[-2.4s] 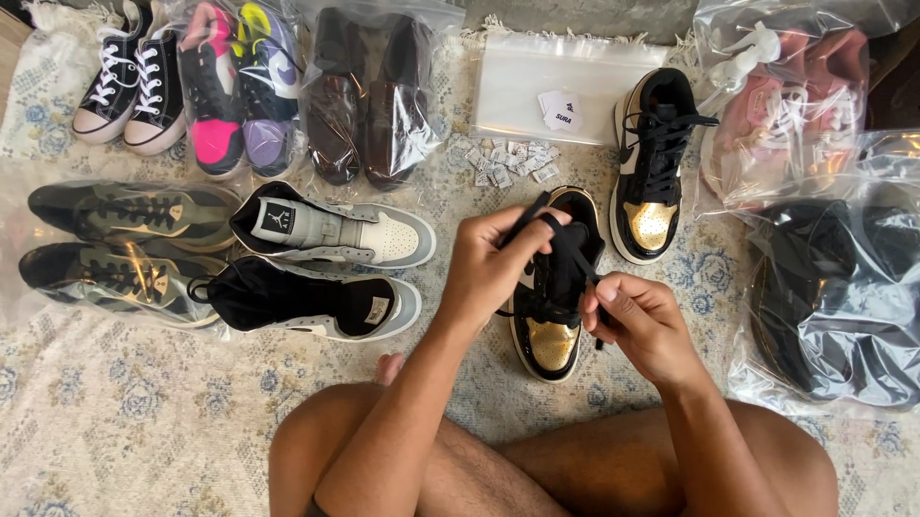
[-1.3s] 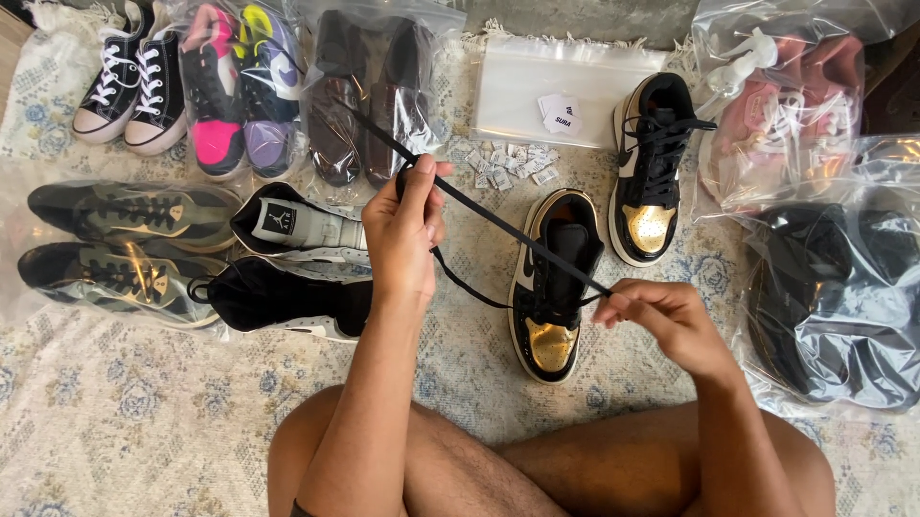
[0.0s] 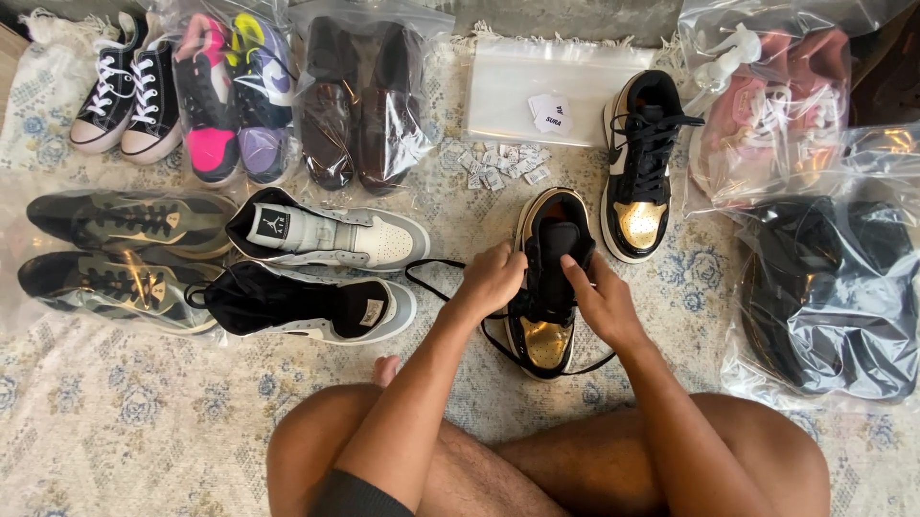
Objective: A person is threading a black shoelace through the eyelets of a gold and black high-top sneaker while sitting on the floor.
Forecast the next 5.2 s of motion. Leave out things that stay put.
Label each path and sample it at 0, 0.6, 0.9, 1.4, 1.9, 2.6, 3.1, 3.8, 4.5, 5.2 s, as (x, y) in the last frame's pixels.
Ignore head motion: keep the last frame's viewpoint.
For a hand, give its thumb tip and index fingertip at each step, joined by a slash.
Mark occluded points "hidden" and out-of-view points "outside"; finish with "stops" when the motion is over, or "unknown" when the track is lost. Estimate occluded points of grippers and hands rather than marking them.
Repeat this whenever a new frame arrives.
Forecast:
gold and black sneaker: (549, 283) (554, 283) (574, 260) (557, 229) (552, 217) (547, 215) (574, 255) (569, 262) (571, 266) (543, 264)
black shoelace: (496, 330) (500, 323) (492, 345) (504, 341) (508, 353) (509, 352) (506, 361) (508, 358) (511, 363) (515, 365)
left hand: (522, 254)/(514, 252) (528, 216)/(515, 228) (556, 243)/(550, 238) (549, 232)/(524, 208) (516, 201)/(539, 194) (540, 223)/(504, 183) (587, 278)/(540, 212) (567, 270)/(541, 209) (555, 327)/(527, 210) (556, 253)/(498, 214)
right hand: (562, 258)/(580, 256) (607, 253)/(584, 258) (637, 234)/(590, 237) (560, 298)/(578, 237) (524, 318)/(596, 221) (537, 288)/(605, 220) (590, 261)/(582, 256) (596, 302)/(580, 287) (594, 351)/(600, 345) (586, 300)/(587, 283)

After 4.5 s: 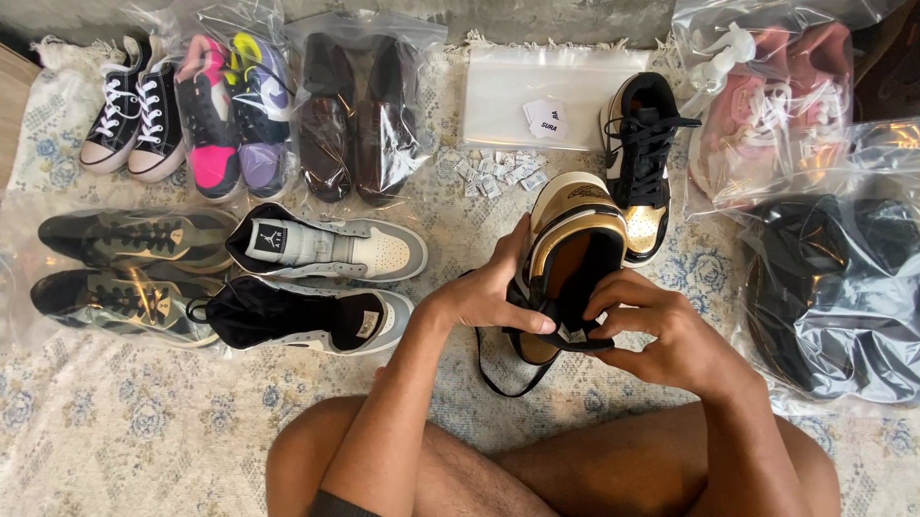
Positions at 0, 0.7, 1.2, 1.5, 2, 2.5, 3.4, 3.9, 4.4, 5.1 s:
gold and black sneaker: (568, 267) (541, 266) (551, 268) (548, 285) (568, 295) (554, 306) (564, 296) (567, 293) (595, 259) (547, 269)
black shoelace: (510, 366) (515, 368) (502, 363) (495, 361) (495, 362) (491, 359) (508, 341) (508, 341) (516, 356) (515, 358)
left hand: (553, 329)/(524, 212) (553, 254)/(496, 216) (525, 264)/(518, 211) (502, 272)/(526, 229) (513, 288)/(541, 229) (516, 264)/(535, 246) (560, 234)/(534, 207) (554, 235)/(539, 201) (592, 296)/(588, 223) (546, 255)/(547, 217)
right hand: (594, 353)/(600, 346) (585, 301)/(585, 284) (582, 315)/(576, 320) (541, 329)/(567, 260) (606, 318)/(613, 225) (597, 296)/(602, 220) (596, 260)/(631, 209) (604, 262)/(641, 208) (578, 302)/(649, 291) (533, 298)/(606, 223)

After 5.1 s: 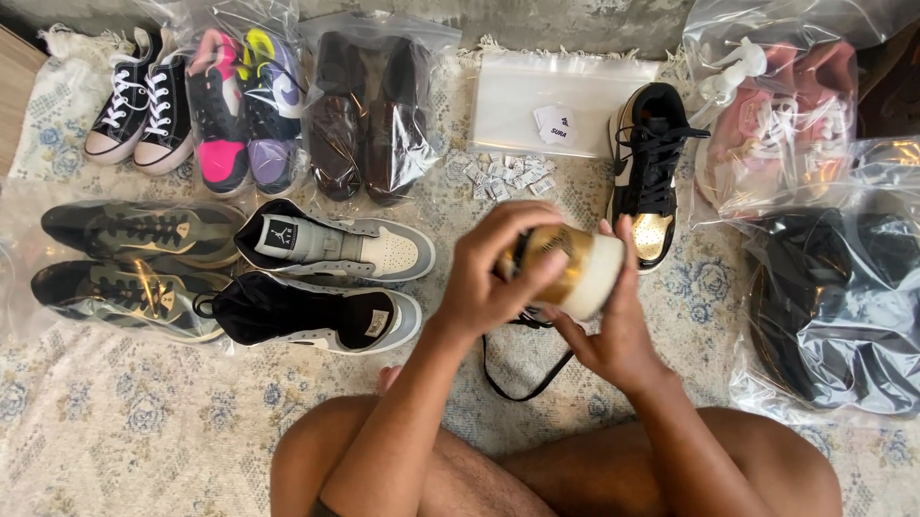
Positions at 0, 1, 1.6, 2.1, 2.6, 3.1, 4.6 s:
gold and black sneaker: (561, 273) (502, 246) (507, 241) (588, 261) (613, 255) (617, 249) (604, 240)
black shoelace: (526, 359) (518, 326) (517, 327) (526, 370) (532, 357) stops
left hand: (562, 258)/(564, 221) (453, 196)/(476, 189) (472, 198)/(480, 176) (600, 295)/(592, 222) (585, 286)/(582, 216) (587, 278)/(580, 218) (567, 291)/(571, 200)
right hand: (542, 301)/(621, 229) (517, 323)/(602, 234) (520, 344)/(552, 254) (579, 327)/(625, 241) (657, 287)/(699, 231) (626, 291)/(690, 220) (614, 293)/(667, 224)

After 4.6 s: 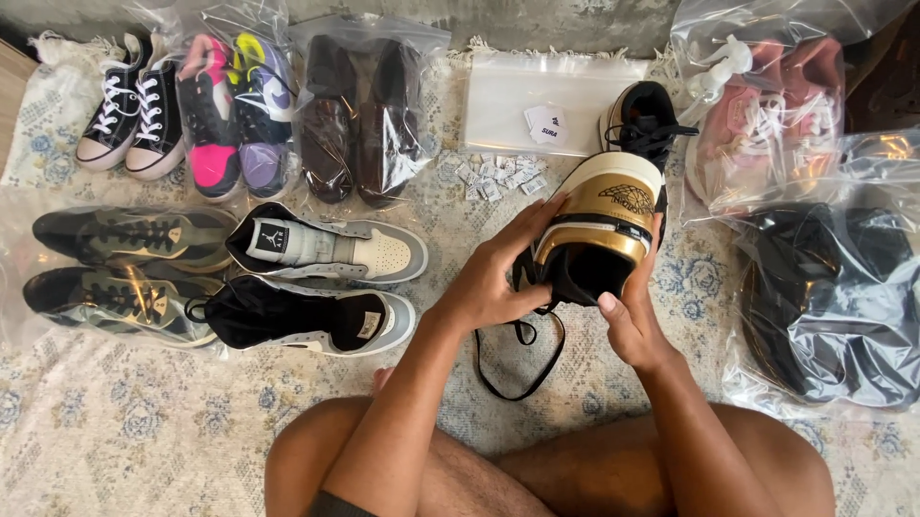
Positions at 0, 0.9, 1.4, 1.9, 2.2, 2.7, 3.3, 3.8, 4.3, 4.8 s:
gold and black sneaker: (597, 234) (531, 200) (513, 201) (480, 187) (503, 215) (507, 213) (544, 278) stops
black shoelace: (522, 349) (524, 338) (539, 318) (550, 304) (645, 286) (599, 309) (680, 315) (680, 315) (581, 309) (596, 327)
left hand: (560, 286)/(562, 194) (539, 238)/(462, 172) (524, 225)/(447, 187) (485, 198)/(419, 184) (498, 219)/(439, 190) (497, 211)/(441, 184) (544, 253)/(516, 235) (533, 266)/(523, 274) (547, 269)/(514, 245) (542, 273)/(513, 242)
right hand: (608, 287)/(660, 217) (526, 290)/(591, 265) (557, 277)/(562, 254) (567, 332)/(561, 363) (779, 317)/(749, 353) (615, 288)/(619, 332) (565, 275)/(567, 249) (572, 278)/(572, 266) (560, 328)/(581, 317) (575, 309)/(581, 320)

